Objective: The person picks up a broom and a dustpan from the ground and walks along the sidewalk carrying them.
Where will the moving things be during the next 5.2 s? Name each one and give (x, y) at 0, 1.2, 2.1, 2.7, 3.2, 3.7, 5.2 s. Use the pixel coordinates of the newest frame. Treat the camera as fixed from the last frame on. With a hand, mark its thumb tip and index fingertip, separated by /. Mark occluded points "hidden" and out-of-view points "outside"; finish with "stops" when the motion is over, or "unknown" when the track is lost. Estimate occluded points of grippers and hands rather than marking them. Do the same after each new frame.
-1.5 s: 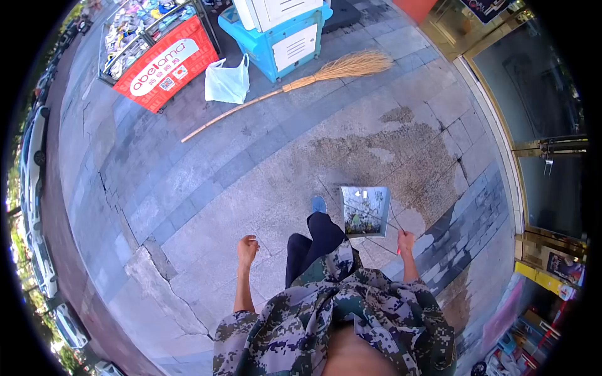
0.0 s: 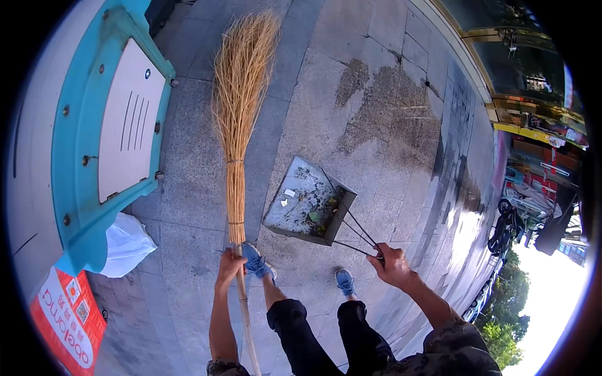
straw broom: (235, 197) outside (388, 369) outside outside outside hidden
metal dustpan with long handle: (309, 202) (336, 348) (276, 375) (276, 371) outside outside hidden
left hand: (244, 257)/(241, 258) (389, 364)/(391, 363) (425, 369)/(424, 368) outside/(384, 375) outside outside unknown
right hand: (371, 259)/(379, 250) (352, 347)/(352, 338) (289, 375)/(286, 369) (282, 374)/(286, 366) outside outside unknown

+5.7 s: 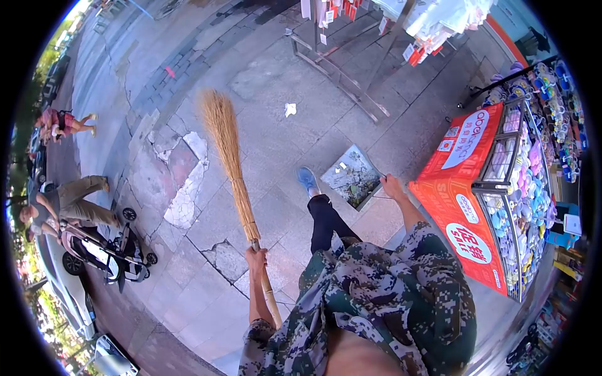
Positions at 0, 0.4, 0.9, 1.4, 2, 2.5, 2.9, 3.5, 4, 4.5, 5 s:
straw broom: (243, 205) (210, 118) (252, 193) (205, 125) (207, 27) outside (221, 22) outside outside outside outside
metal dustpan with long handle: (354, 177) (311, 119) (320, 110) (308, 92) (267, 42) (257, 27) (262, 24) (264, 16) (283, 3) (281, 2) outside
crumpled white tissue: (291, 109) (291, 109) (328, 139) (328, 129) (285, 85) (270, 72) (269, 69) (270, 62) (276, 49) (275, 46) (277, 39)
left hand: (264, 250)/(261, 252) (214, 150)/(213, 153) (228, 232)/(227, 237) (201, 159)/(197, 163) (184, 43)/(183, 45) (208, 6)/(207, 7) (193, 22)/(194, 22) outside outside outside outside
right hand: (381, 182)/(386, 183) (323, 123)/(329, 125) (330, 123)/(335, 124) (321, 92)/(328, 96) (275, 45)/(281, 48) (261, 29)/(264, 32) (260, 27)/(262, 30) (259, 19)/(259, 22) (275, 4)/(274, 7) (272, 3)/(271, 6) outside/(275, 2)

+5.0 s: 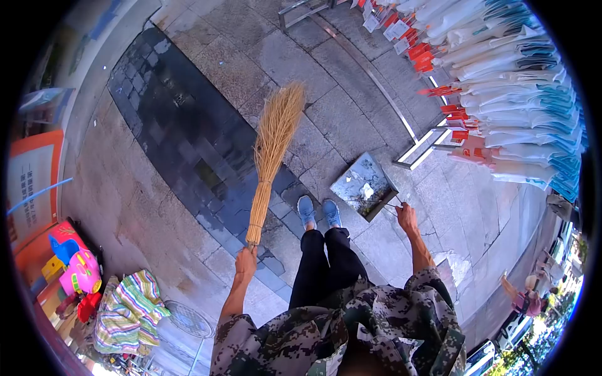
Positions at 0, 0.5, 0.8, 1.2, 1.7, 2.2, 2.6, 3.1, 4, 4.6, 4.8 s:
straw broom: (260, 207) (234, 201) (215, 159) (251, 216) (173, 149) (188, 177) (150, 153) (115, 84) outside outside outside
metal dustpan with long handle: (364, 186) (347, 147) (325, 106) (321, 81) (294, 77) (259, 45) (232, 37) (182, 12) outside outside outside
crumpled white tissue: (367, 191) (350, 151) (331, 110) (319, 85) hidden hidden hidden hidden hidden hidden hidden
left hand: (256, 248)/(250, 254) (239, 246)/(240, 259) (228, 207)/(223, 210) (227, 283)/(226, 280) (183, 196)/(182, 197) (158, 239)/(161, 236) (151, 203)/(153, 205) (112, 98)/(112, 110) outside outside outside
right hand: (397, 208)/(402, 208) (377, 154)/(383, 156) (344, 115)/(351, 115) (326, 93)/(333, 94) (312, 71)/(320, 69) (271, 45)/(278, 43) (252, 25)/(261, 23) outside outside outside outside

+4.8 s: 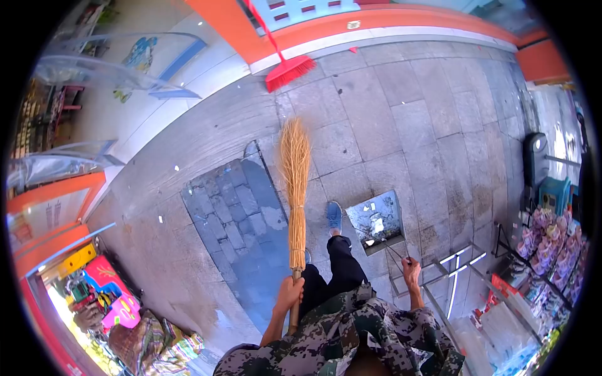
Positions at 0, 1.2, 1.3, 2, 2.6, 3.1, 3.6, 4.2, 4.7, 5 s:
straw broom: (297, 233) (222, 298) (230, 298) (178, 310) (160, 242) (186, 300) (167, 258) (158, 274) (171, 269) (155, 282)
metal dustpan with long handle: (376, 222) (309, 248) (304, 258) (235, 243) (217, 229) (226, 248) (220, 240) (219, 234) (219, 239) (216, 242)
left hand: (303, 279)/(301, 285) (237, 325)/(239, 331) (243, 325)/(245, 330) (191, 337)/(194, 341) (167, 271)/(167, 271) (192, 335)/(192, 334) (180, 284)/(180, 283) (169, 301)/(170, 300) (181, 299)/(182, 298) (170, 302)/(171, 302)
right hand: (404, 258)/(407, 258) (353, 262)/(359, 259) (347, 270)/(354, 267) (262, 256)/(269, 255) (245, 249)/(253, 243) (251, 256)/(257, 254) (243, 254)/(249, 249) (241, 248)/(246, 243) (239, 253)/(245, 248) (235, 256)/(241, 251)

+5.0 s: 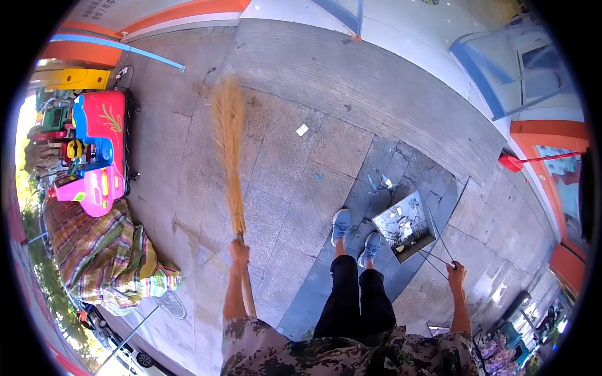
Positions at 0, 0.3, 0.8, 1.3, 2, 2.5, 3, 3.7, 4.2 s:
straw broom: (234, 199) (262, 193) (285, 256) (351, 288) (335, 294) (288, 278) (349, 275) (359, 213) (341, 264)
metal dustpan with long handle: (404, 227) (412, 230) (421, 222) (425, 215) (425, 218) (429, 225) (441, 220) (447, 223) (458, 237)
white rectangular paper slip: (302, 130) (302, 130) (302, 130) (409, 202) (411, 207) (418, 213) (429, 208) (439, 208) (443, 220)
left hand: (245, 247)/(245, 248) (272, 232)/(271, 233) (294, 304)/(293, 303) (334, 330)/(331, 327) (332, 338)/(330, 339) (292, 326)/(291, 329) (334, 322)/(332, 322) (337, 266)/(333, 262) (302, 318)/(300, 314)
right hand: (449, 265)/(454, 263) (451, 267)/(455, 263) (441, 241)/(445, 239) (434, 234)/(439, 233) (436, 238)/(441, 236) (449, 241)/(453, 239) (455, 238)/(459, 235) (458, 241)/(461, 243) (456, 259)/(458, 261)

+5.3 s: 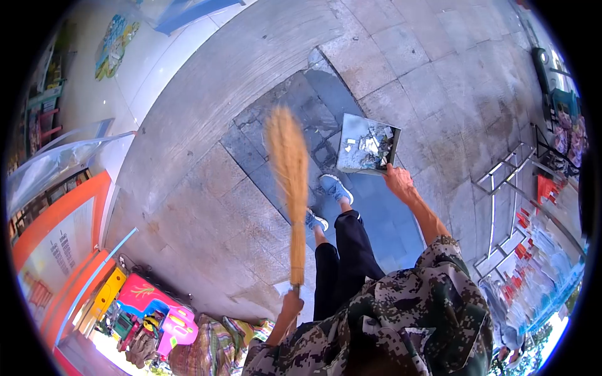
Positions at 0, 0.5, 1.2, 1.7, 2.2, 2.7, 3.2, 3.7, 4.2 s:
straw broom: (298, 246) (312, 325) (341, 313) (353, 308) (374, 302) (383, 324) (377, 345) (373, 364) outside
metal dustpan with long handle: (368, 145) (371, 166) (328, 206) (276, 226) (285, 264) (292, 311) (308, 339) (322, 358) (320, 366)
left hand: (299, 300)/(296, 298) (322, 372)/(319, 370) (384, 322)/(385, 319) (400, 308)/(402, 305) (405, 290)/(407, 283) (396, 316)/(399, 311) (385, 343)/(390, 340) (387, 364)/(390, 361) outside
right hand: (384, 178)/(391, 170) (404, 181)/(411, 173) (358, 185)/(364, 172) (282, 203)/(281, 185) (252, 258)/(244, 245) (268, 311)/(264, 303) (291, 342)/(285, 337) (308, 362)/(304, 359) (311, 370)/(310, 367)

